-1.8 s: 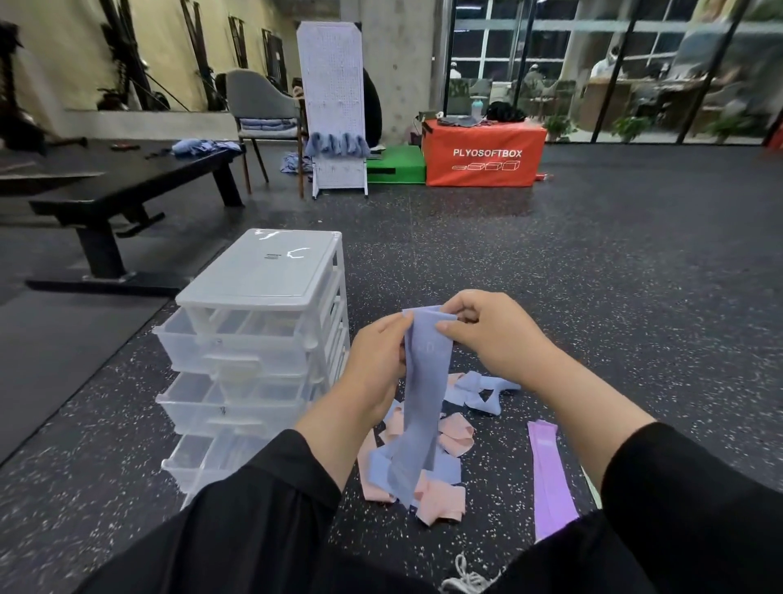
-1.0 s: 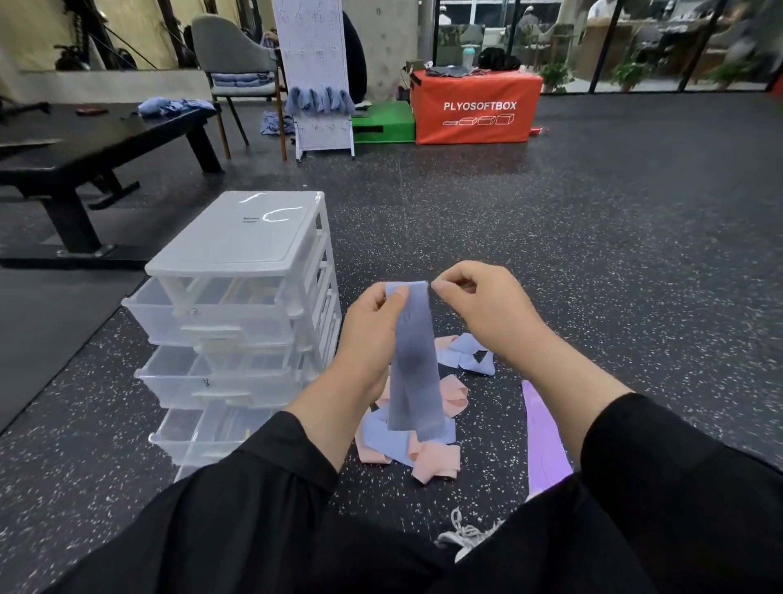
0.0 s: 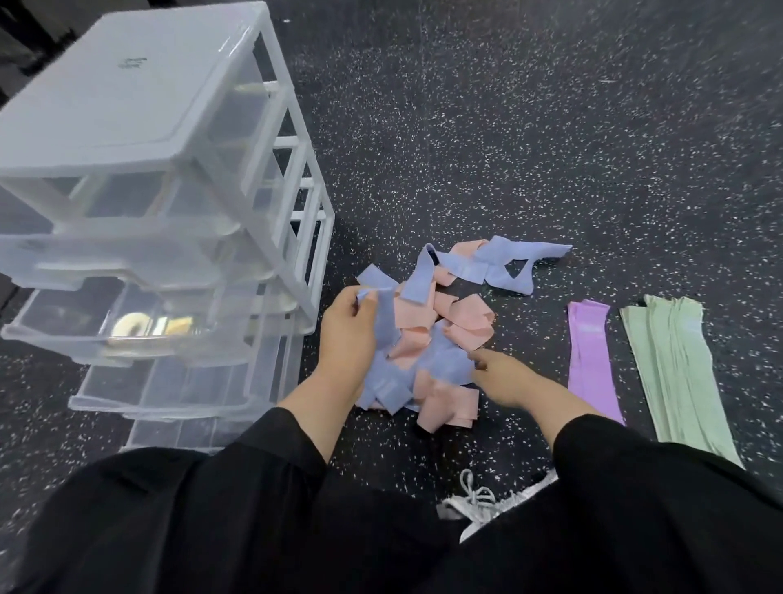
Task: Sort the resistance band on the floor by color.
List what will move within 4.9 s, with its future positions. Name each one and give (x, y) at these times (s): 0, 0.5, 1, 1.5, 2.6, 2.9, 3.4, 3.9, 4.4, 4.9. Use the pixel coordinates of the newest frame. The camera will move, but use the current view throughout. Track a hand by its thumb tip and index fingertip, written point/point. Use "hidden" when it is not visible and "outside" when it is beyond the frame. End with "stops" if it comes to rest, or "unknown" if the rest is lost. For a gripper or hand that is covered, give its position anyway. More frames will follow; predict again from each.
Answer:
blue resistance band bunch: (383, 333) (380, 337) (372, 319) (377, 306) (599, 254) (582, 252) (526, 335) (526, 372) stops
blue resistance band: (445, 360) (436, 350) (450, 287) (433, 361) (612, 259) (589, 253) (528, 335) (526, 372) stops
blue resistance band: (516, 254) (516, 254) (516, 254) (516, 254) (516, 254) (516, 254) (516, 254) (516, 254) (516, 254) (513, 232)
left hand: (368, 294)/(380, 301) (358, 296)/(371, 298) (343, 256)/(364, 273) (365, 196)/(402, 186) outside (630, 75)/(639, 86) (558, 237)/(556, 253) (492, 296)/(491, 288) (477, 321)/(471, 308) (488, 308)/(471, 312)
right hand: (472, 371)/(469, 356) (466, 341)/(455, 341) (493, 242)/(456, 240) (445, 205)/(396, 201) (572, 307)/(569, 300) (576, 308)/(572, 311) (535, 370)/(538, 365) (536, 334)/(530, 336) (533, 272)/(545, 247) (562, 251)/(548, 249)

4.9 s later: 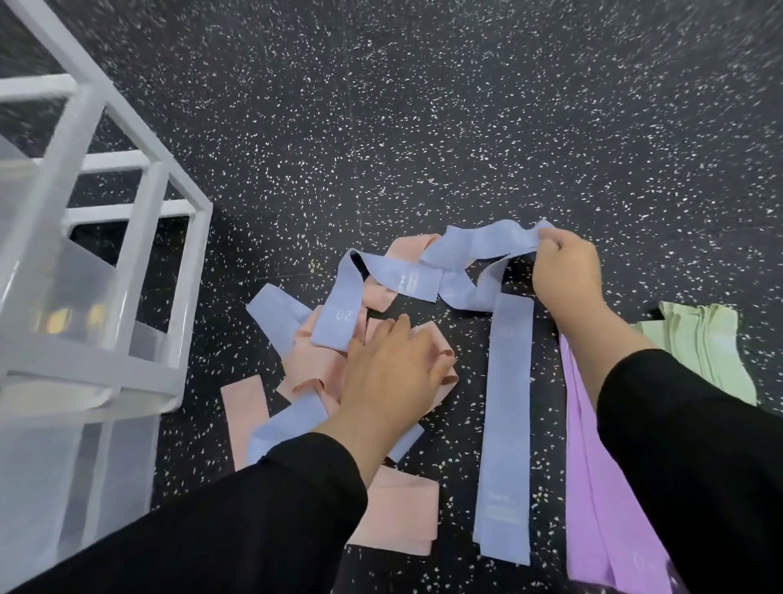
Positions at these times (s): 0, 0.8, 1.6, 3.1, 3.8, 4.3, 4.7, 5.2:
blue resistance band: (480, 245) (530, 307) (562, 192) (509, 426) stops
blue resistance band: (363, 269) (363, 269) (363, 269) (365, 267) (436, 208) (511, 341) (548, 267) (554, 257)
left hand: (446, 349)/(422, 350) (542, 234)/(565, 253) outside (436, 320)/(437, 301) (443, 193)/(476, 194) (546, 149)/(617, 163) (632, 138)/(710, 142) (659, 58)/(698, 75)
right hand: (550, 249)/(528, 243) (610, 207)/(598, 207) (533, 300)/(513, 294) (485, 313)/(470, 329) (474, 253)/(490, 185) (545, 280)/(567, 290) (660, 253)/(655, 247) (561, 369)/(547, 375)

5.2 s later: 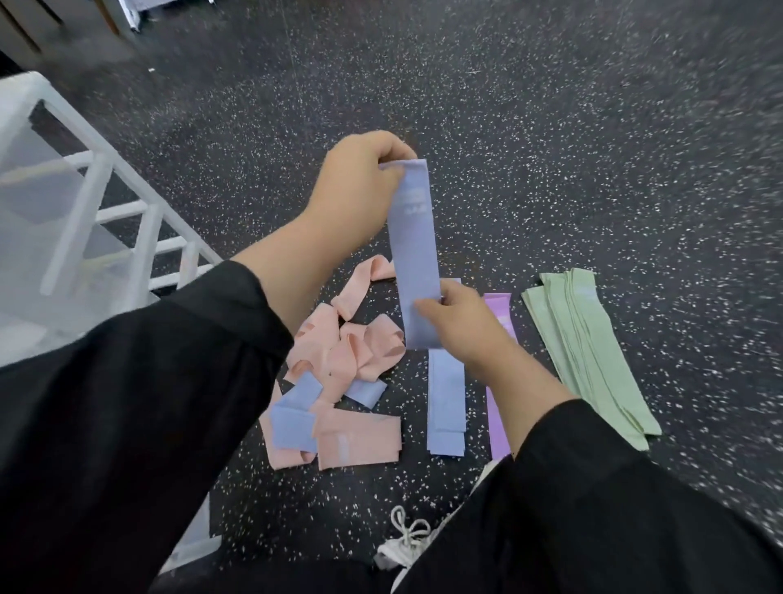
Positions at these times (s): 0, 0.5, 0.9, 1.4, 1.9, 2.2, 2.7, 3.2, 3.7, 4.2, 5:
blue resistance band: (416, 251) (451, 364) (458, 348) stops
blue resistance band: (295, 414) (295, 414) (295, 414) (294, 390) (290, 402) (285, 404) (291, 409) (194, 384) outside hidden hidden
blue resistance band: (365, 392) (365, 392) (365, 392) (365, 392) (356, 392) (334, 367) (333, 361) (302, 331) (291, 354) (217, 465) outside
left hand: (393, 168)/(414, 169) (413, 258)/(419, 237) (345, 351)/(354, 341) (300, 394)/(307, 391) (292, 409)/(291, 395) (292, 414)/(289, 398) (298, 383)/(302, 385) (209, 339)/(229, 366) (71, 328)/(54, 378) outside/(64, 412) (32, 427)/(83, 349)
right hand: (418, 304)/(415, 310) (462, 328)/(472, 325) (382, 343)/(369, 330) (380, 392)/(370, 391) (372, 390)/(372, 387) (347, 360)/(354, 368) (348, 346)/(346, 350) (317, 297)/(308, 315) (263, 249)/(268, 256) (211, 292)/(215, 323) (75, 428)/(74, 425)

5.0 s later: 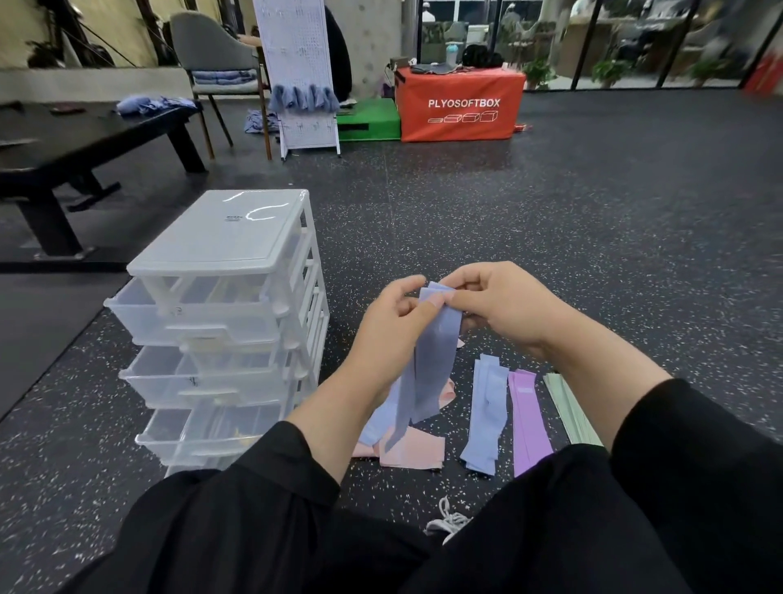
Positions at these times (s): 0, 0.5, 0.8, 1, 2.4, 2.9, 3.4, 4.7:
blue resistance band: (414, 374) (466, 349) (483, 351) (483, 375) hidden hidden hidden hidden
blue resistance band: (433, 361) (466, 348) (484, 350) (484, 374) (480, 387) (480, 387) (480, 387) hidden
blue resistance band: (379, 419) (379, 419) (379, 419) (379, 419) (379, 419) (385, 403) (390, 357) (486, 389)
left hand: (439, 294)/(435, 285) (471, 337)/(477, 339) (476, 386)/(479, 376) (459, 416)/(469, 400) (384, 428)/(370, 424) (375, 413)/(374, 412) (390, 342)/(395, 346) (392, 403)/(390, 398)
right hand: (447, 298)/(439, 300) (474, 266)/(468, 273) (502, 277)/(495, 283) (501, 297)/(500, 304) (406, 415)/(395, 398) (393, 403)/(388, 380) (396, 349)/(396, 356) (442, 390)/(441, 384)

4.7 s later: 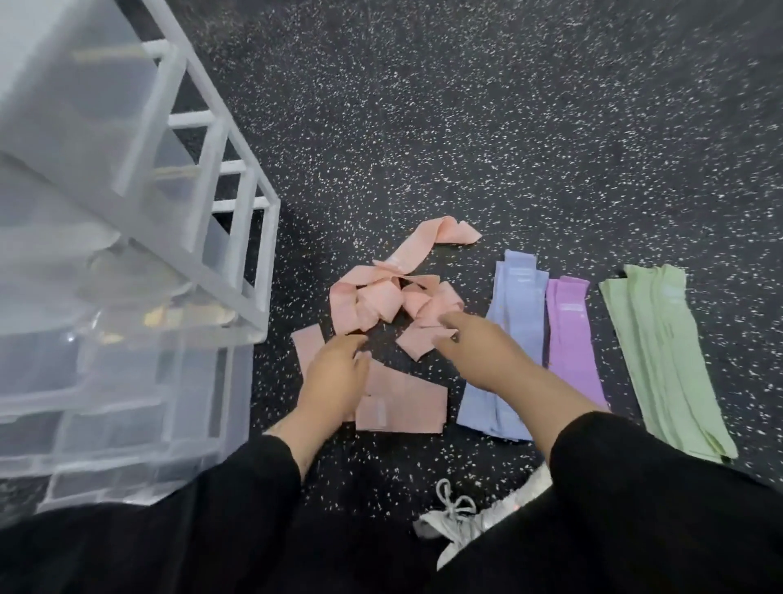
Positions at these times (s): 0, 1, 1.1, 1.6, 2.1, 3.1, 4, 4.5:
pink resistance band: (401, 407) (401, 407) (387, 390) (408, 369) (402, 378) (376, 337) (289, 503) (314, 457)
pink resistance band: (310, 349) (310, 349) (310, 349) (310, 349) (262, 399) hidden hidden hidden
left hand: (364, 353)/(363, 339) (357, 399)/(351, 410) (364, 392)/(358, 395) (297, 377)/(302, 380) (338, 365)/(352, 349) (311, 320)/(320, 305) (235, 369)/(220, 393) (273, 392)/(300, 387)
right hand: (439, 336)/(438, 319) (407, 402)/(402, 383) (383, 402)/(381, 367) (387, 343)/(388, 345) (382, 353)/(380, 357) (383, 304)/(368, 299) (265, 366)/(208, 379) (304, 397)/(275, 389)

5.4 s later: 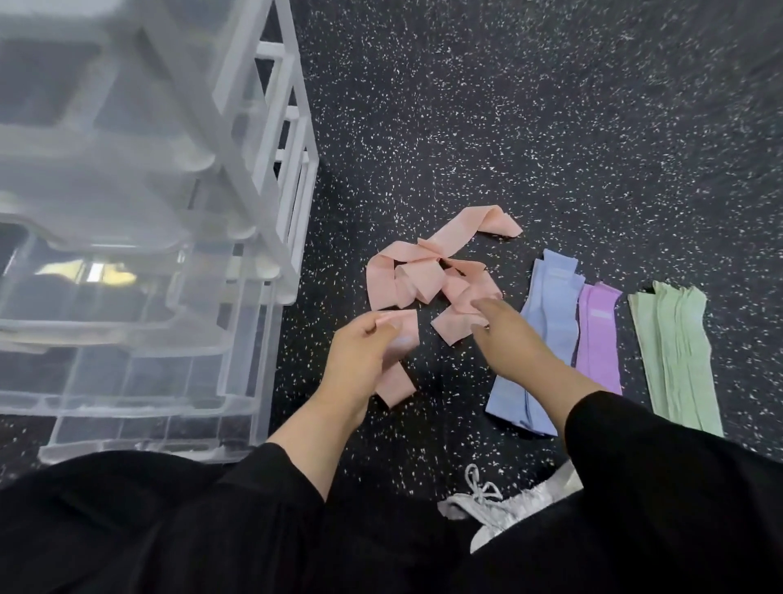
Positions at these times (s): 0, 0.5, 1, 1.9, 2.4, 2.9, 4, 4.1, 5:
pink resistance band: (396, 343) (404, 337) (420, 314) (400, 319) (393, 321) (402, 310) (367, 264) (366, 270) (372, 276)
pink resistance band: (396, 343) (404, 337) (420, 314) (400, 319) (393, 321) (402, 310) (368, 263) (366, 269) (372, 276)
pink resistance band: (385, 263) (385, 263) (429, 261) (404, 305) (395, 310) (407, 298) (367, 266) (366, 271) (372, 277)
pink resistance band: (472, 222) (472, 222) (472, 222) (472, 222) (471, 221) (441, 238) (367, 269) (366, 275) (372, 282)
left hand: (393, 329)/(411, 327) (401, 315)/(416, 314) (422, 293)/(438, 286) (405, 282)/(404, 297) (393, 284)/(406, 285) (418, 276)/(424, 267) (358, 235)/(374, 240) (358, 245)/(373, 252) (367, 248)/(379, 251)
right hand: (477, 326)/(475, 305) (471, 283)/(450, 269) (457, 251)/(451, 237) (432, 268)/(428, 265) (434, 266)/(423, 251) (430, 222)/(429, 223) (440, 279)/(436, 264) (438, 279)/(439, 256) (428, 293)/(423, 280)

